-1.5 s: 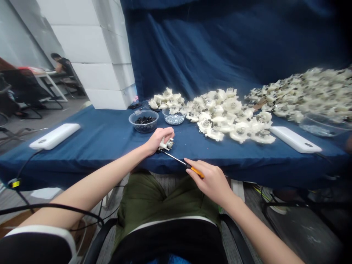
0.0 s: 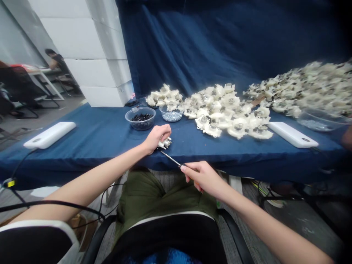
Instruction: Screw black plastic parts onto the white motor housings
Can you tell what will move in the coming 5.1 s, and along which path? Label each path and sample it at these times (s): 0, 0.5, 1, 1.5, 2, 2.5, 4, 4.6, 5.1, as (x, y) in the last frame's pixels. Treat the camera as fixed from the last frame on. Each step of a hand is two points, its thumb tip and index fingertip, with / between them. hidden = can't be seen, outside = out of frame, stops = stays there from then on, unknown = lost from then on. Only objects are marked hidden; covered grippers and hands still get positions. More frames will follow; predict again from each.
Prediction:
orange and black screwdriver: (182, 166) (186, 163) (182, 168) (183, 166) (185, 166) (182, 165) (197, 158) (190, 167) (187, 159)
white motor housing: (164, 142) (164, 141) (165, 141) (165, 142) (166, 142) (165, 141) (163, 139) (154, 144) (144, 149)
left hand: (172, 128)/(162, 141) (171, 128)/(161, 140) (172, 128)/(163, 140) (173, 129)/(163, 140) (172, 130)/(164, 140) (172, 128)/(163, 140) (162, 129)/(156, 136) unknown
right hand: (182, 166)/(186, 180) (189, 169)/(188, 164) (187, 164)/(184, 177) (186, 170)/(183, 172) (185, 171)/(186, 172) (186, 164)/(181, 175) (179, 165)/(181, 157) (165, 161)/(164, 162) (165, 157)/(162, 159)

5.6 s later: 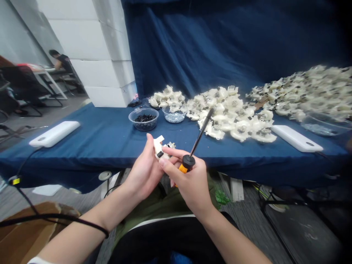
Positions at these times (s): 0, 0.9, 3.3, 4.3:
orange and black screwdriver: (189, 160) (192, 155) (195, 94) (173, 109)
left hand: (151, 132)/(166, 146) (158, 141)/(174, 147) (156, 96)/(153, 94) (144, 111)/(143, 112)
right hand: (161, 160)/(162, 148) (163, 159)/(167, 141) (186, 93)/(185, 98) (174, 119)/(172, 116)

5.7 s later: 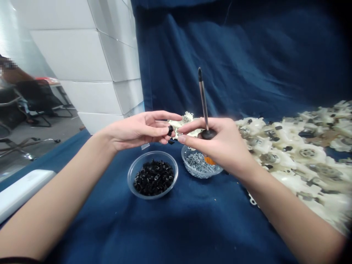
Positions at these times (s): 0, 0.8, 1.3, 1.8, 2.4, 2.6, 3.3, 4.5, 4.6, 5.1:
orange and black screwdriver: (207, 133) (213, 132) (211, 131) (204, 135) (204, 170) (204, 174) (202, 183) (197, 181) stops
small black plastic part: (171, 131) (179, 131) (181, 129) (180, 127) (160, 152) (160, 150) (162, 155) (158, 150) (156, 148) (154, 148)
small silver screw: (175, 135) (180, 129) hidden hidden (161, 151) (161, 149) (164, 155) (159, 150) (157, 148) (155, 147)
left hand: (171, 133)/(179, 122) (180, 135)/(176, 129) (187, 134)/(181, 128) (184, 132)/(186, 123) (162, 150)/(163, 145) (161, 150)/(161, 143) (162, 152)/(163, 148) (158, 149)/(159, 143) stops
right hand: (179, 137)/(179, 132) (182, 130)/(185, 128) (184, 125)/(185, 128) (185, 125)/(184, 136) (205, 176)/(194, 157) (204, 178)/(194, 165) (198, 189)/(192, 172) (197, 191)/(200, 179) (200, 186)/(202, 182) (199, 186)/(201, 185)

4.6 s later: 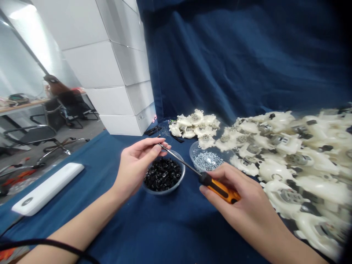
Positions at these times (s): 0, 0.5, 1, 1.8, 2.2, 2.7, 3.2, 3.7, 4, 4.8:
orange and black screwdriver: (204, 178) (202, 178) (203, 175) (204, 179) (204, 181) (202, 182) (217, 178) (256, 168) (274, 153) (262, 151)
small black plastic part: (161, 146) (159, 145) (158, 146) (160, 148) (159, 148) (155, 153) (187, 159) (225, 166) hidden hidden
left hand: (162, 147)/(164, 140) (162, 146)/(162, 140) (160, 147)/(162, 141) (161, 149)/(162, 140) (161, 151)/(163, 140) (159, 158)/(161, 146) (168, 162)/(171, 153) (221, 174)/(236, 143) (186, 125)/(182, 112) (182, 118)/(185, 116)
right hand: (206, 185)/(208, 181) (205, 185)/(207, 184) (206, 180)/(207, 182) (205, 183)/(205, 179) (207, 176)/(207, 194) (202, 187)/(201, 193) (201, 199)/(204, 187) (236, 164)/(224, 167) (251, 145)/(243, 150) (249, 147)/(239, 149)

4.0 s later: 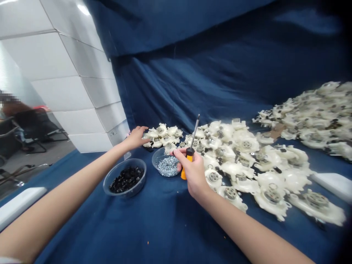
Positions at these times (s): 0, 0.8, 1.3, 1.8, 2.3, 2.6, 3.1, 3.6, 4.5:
orange and black screwdriver: (190, 151) (186, 151) (185, 149) (181, 159) (180, 176) (185, 170) (180, 176) (178, 182) (176, 192)
white motor housing: hidden (146, 138) (147, 135) (171, 196) (161, 198) (165, 187) (159, 191) (158, 193) (158, 202)
left hand: (150, 139)/(148, 128) (147, 133)/(151, 131) (143, 135)/(149, 134) (165, 194)/(173, 179) (160, 183)/(169, 188) (163, 187)/(169, 176) (166, 195)/(164, 184) (165, 194)/(166, 180) (164, 194)/(166, 189)
right hand: (176, 148)/(177, 152) (175, 149)/(177, 152) (174, 149)/(173, 147) (171, 164)/(172, 161) (171, 182)/(173, 179) (176, 173)/(178, 171) (171, 184)/(172, 179) (172, 187)/(171, 184) (169, 204)/(166, 190)

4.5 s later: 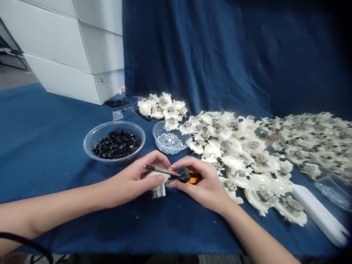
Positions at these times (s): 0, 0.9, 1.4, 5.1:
orange and black screwdriver: (183, 175) (174, 178) (210, 218) hidden
white motor housing: (158, 182) (157, 197) (157, 198) (155, 201)
left hand: (170, 175)/(168, 169) (172, 191)/(171, 197) (172, 188)/(170, 189) (168, 189)/(167, 192)
right hand: (171, 186)/(171, 171) (168, 190)/(166, 172) (210, 233)/(208, 213) unknown

